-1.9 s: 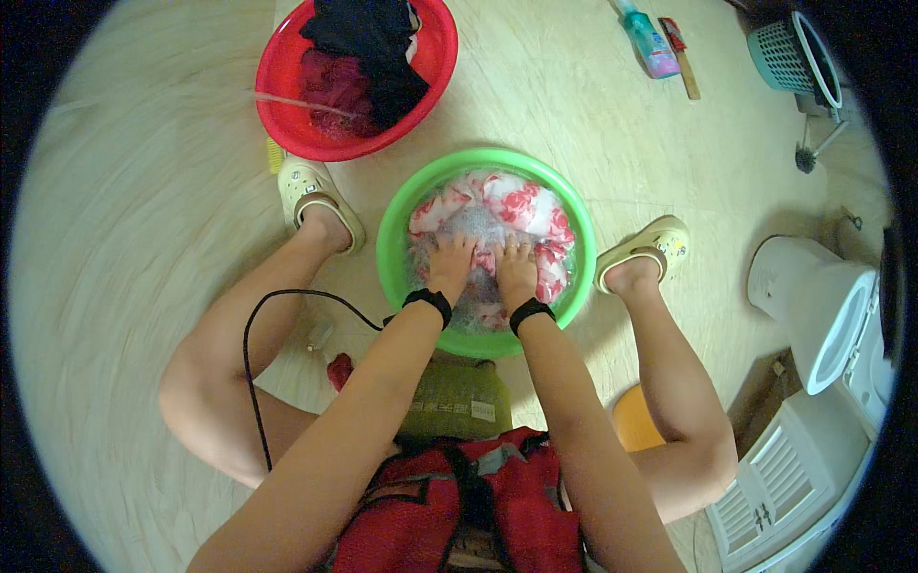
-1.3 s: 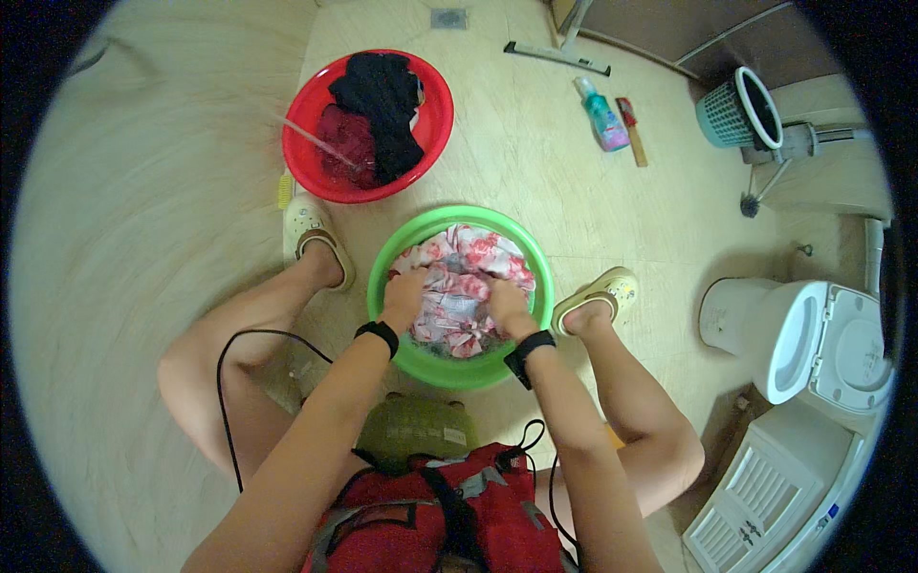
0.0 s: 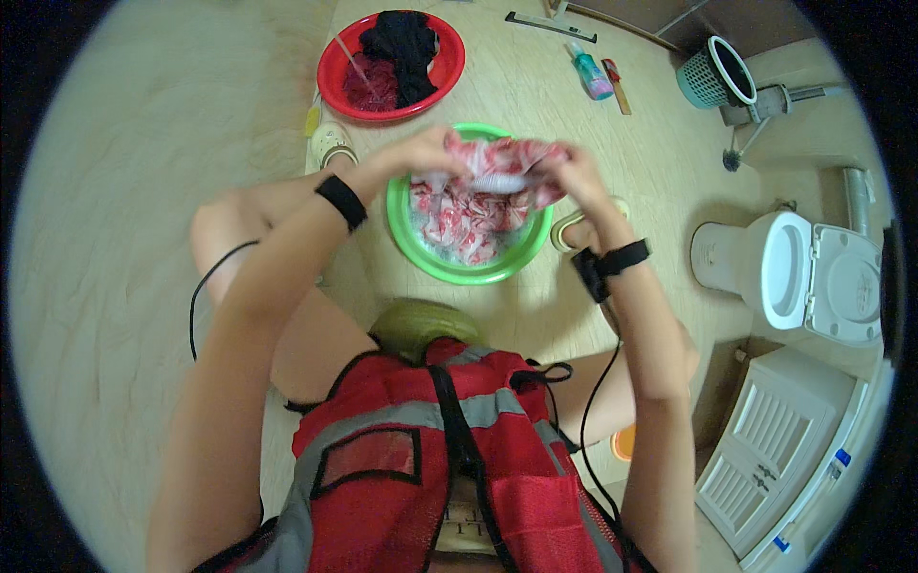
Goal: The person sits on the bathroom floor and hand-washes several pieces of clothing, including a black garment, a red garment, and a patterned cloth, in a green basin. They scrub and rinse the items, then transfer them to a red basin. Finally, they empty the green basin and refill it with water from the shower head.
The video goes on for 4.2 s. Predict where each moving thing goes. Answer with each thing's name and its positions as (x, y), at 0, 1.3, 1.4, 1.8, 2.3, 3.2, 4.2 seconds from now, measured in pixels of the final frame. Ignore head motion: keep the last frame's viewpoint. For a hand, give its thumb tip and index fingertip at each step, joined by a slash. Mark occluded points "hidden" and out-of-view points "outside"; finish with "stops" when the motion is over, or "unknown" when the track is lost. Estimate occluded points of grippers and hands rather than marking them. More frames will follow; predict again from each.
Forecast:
pink and white floral cloth: (480, 193) (471, 230) (470, 232) (467, 205) (471, 221) (469, 185) (510, 161)
left hand: (464, 172)/(458, 153) (453, 227)/(452, 227) (454, 223)/(450, 224) (458, 234)/(468, 192) (451, 238)/(453, 237) (423, 137)/(433, 134) (543, 166)/(548, 125)
right hand: (541, 163)/(540, 161) (485, 224)/(481, 217) (487, 218)/(484, 214) (489, 219)/(483, 182) (474, 238)/(477, 235) (552, 149)/(546, 143) (537, 95)/(536, 89)

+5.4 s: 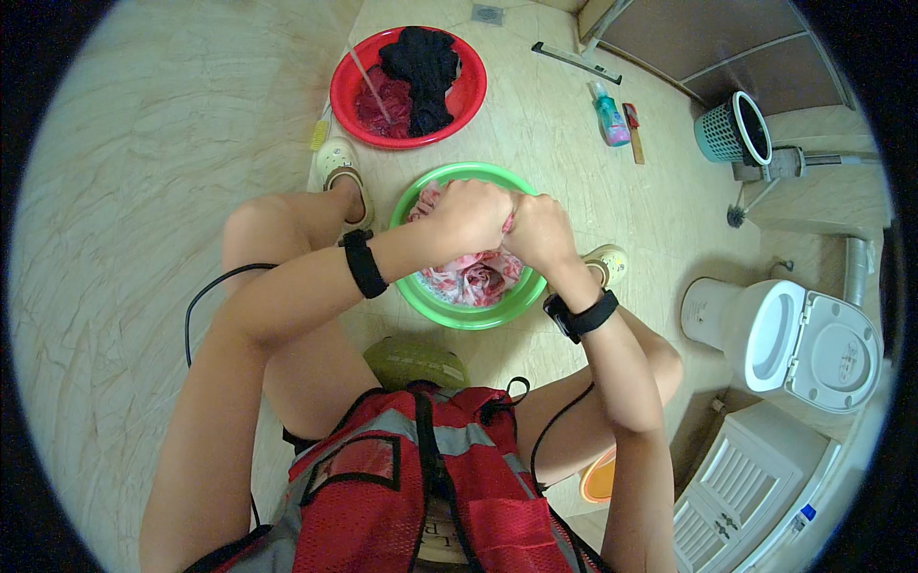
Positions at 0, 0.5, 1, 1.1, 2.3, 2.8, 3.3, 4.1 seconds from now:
pink and white floral cloth: (480, 258) (485, 243) (479, 247) (476, 253) (508, 218) (515, 210) (549, 205) (554, 188)
left hand: (489, 228)/(487, 215) (499, 216)/(510, 186) (498, 247)/(492, 229) (492, 248)/(484, 227) (598, 157)/(584, 139) (599, 167)/(575, 103) (591, 220)/(598, 153) (584, 138)/(577, 126)
right hand: (508, 218)/(509, 206) (522, 214)/(531, 158) (515, 213)/(519, 193) (510, 218)/(519, 205) (486, 183)/(486, 179) (522, 144)/(525, 139) (573, 125)/(575, 126) (539, 114)/(558, 82)

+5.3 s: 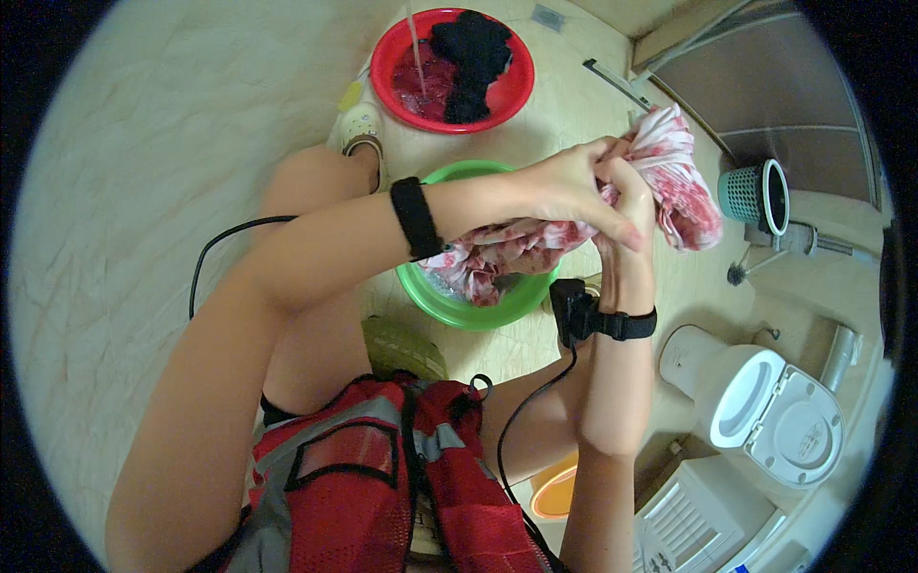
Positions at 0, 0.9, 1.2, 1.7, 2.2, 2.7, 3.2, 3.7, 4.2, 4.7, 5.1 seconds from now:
pink and white floral cloth: (574, 233) (579, 193) (599, 187) (608, 153) (602, 164) (611, 184) (589, 159) (584, 143) (606, 144) (615, 148) (632, 159)
left hand: (631, 250)/(632, 169) (627, 177)/(610, 163) (636, 175)/(605, 160) (619, 159)/(595, 149) (635, 224)/(632, 163) (599, 230)/(599, 201) (602, 155)/(597, 149) (622, 156)/(595, 142) (654, 220)/(651, 130) (611, 247)/(619, 211) (651, 200)/(670, 150)
right hand: (606, 159)/(600, 163) (548, 189)/(559, 152) (519, 197)/(522, 175) (524, 170)/(534, 157) (598, 149)/(599, 152) (605, 148)/(612, 157) (542, 162)/(558, 122) (517, 169)/(536, 144) (586, 155)/(604, 132) (617, 163)/(630, 130) (640, 138)/(668, 116)

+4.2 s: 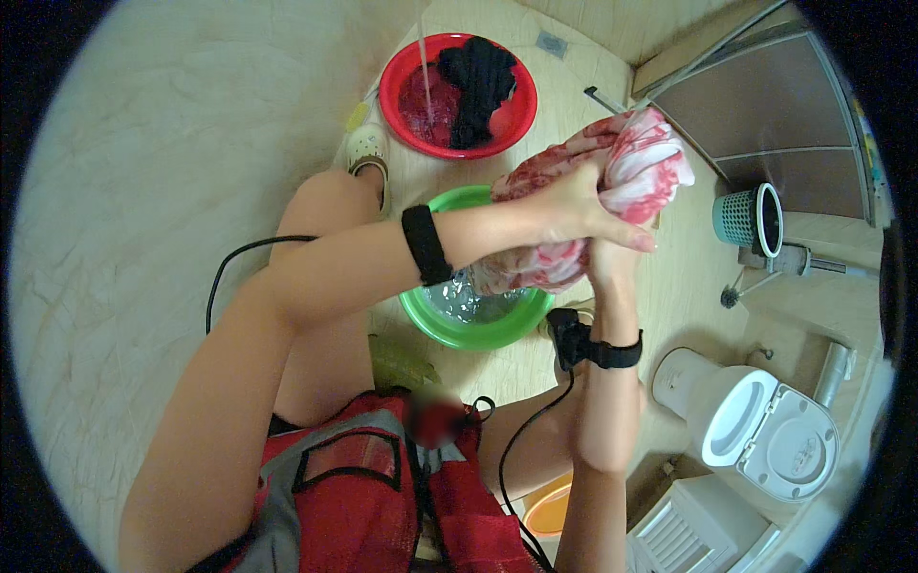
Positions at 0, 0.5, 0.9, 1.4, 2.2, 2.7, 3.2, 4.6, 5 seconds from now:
pink and white floral cloth: (602, 179) (611, 183) (626, 193) (614, 179) (631, 194) (639, 201) (657, 211) (633, 134) (604, 13)
left hand: (645, 252)/(646, 166) (605, 276)/(613, 241) (643, 232)/(662, 185) (654, 207)/(657, 163) (618, 280)/(610, 254) (607, 271)/(599, 247) (544, 257)/(557, 246) (561, 152)/(576, 178) (565, 181)/(564, 195)
right hand: (583, 190)/(601, 166) (613, 197)/(626, 165) (634, 175)/(662, 153) (553, 215)/(570, 191) (622, 189)/(637, 163) (636, 195)/(658, 163) (677, 203)/(708, 176) (691, 122)/(706, 83) unknown

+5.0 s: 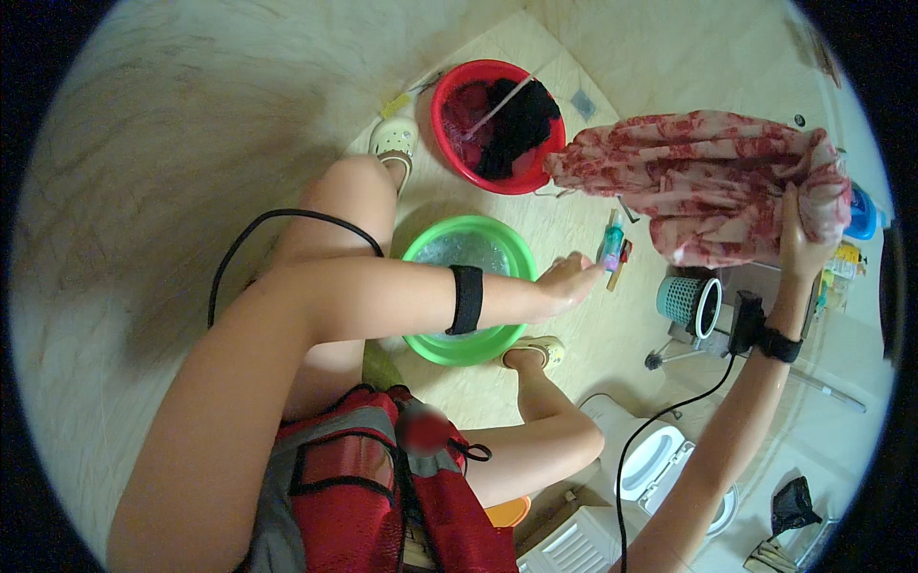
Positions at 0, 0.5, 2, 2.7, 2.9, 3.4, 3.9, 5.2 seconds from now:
pink and white floral cloth: (710, 186) (576, 126) (531, 127) stops
green plastic basin: (468, 289) (468, 289) (447, 286) (494, 279) (505, 275) (602, 286) (613, 287) (530, 146)
left hand: (601, 264)/(586, 267) (586, 259)/(579, 259) (570, 220)/(565, 223) (586, 197)/(585, 199) (586, 189)/(587, 192) (591, 200)/(594, 205) (586, 244)/(589, 249) outside
right hand: (785, 180)/(801, 170) (606, 123)/(619, 118) (451, 353)/(439, 351) (541, 317)/(528, 315) (568, 290)/(560, 291) (618, 296)/(626, 300) (623, 310)/(628, 312) (589, 227)/(592, 214)

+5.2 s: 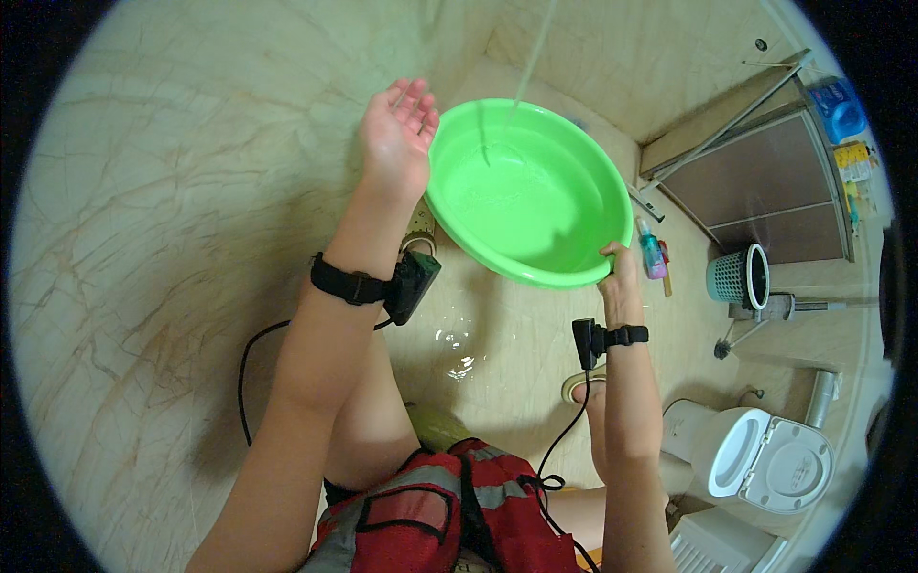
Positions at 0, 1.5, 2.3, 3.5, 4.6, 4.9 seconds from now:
green plastic basin: (526, 193) (544, 267) (639, 348) (578, 323) (665, 278) (666, 281)
left hand: (403, 88)/(404, 84) (485, 138)/(477, 144) (537, 286)/(541, 258) (614, 292)/(603, 261) (526, 374)/(530, 351) (529, 363)/(534, 341)
right hand: (602, 246)/(602, 233) (609, 335)/(604, 318) (681, 423)/(682, 415) (559, 389)/(548, 383) (680, 343)/(685, 343) (683, 338)/(687, 335)

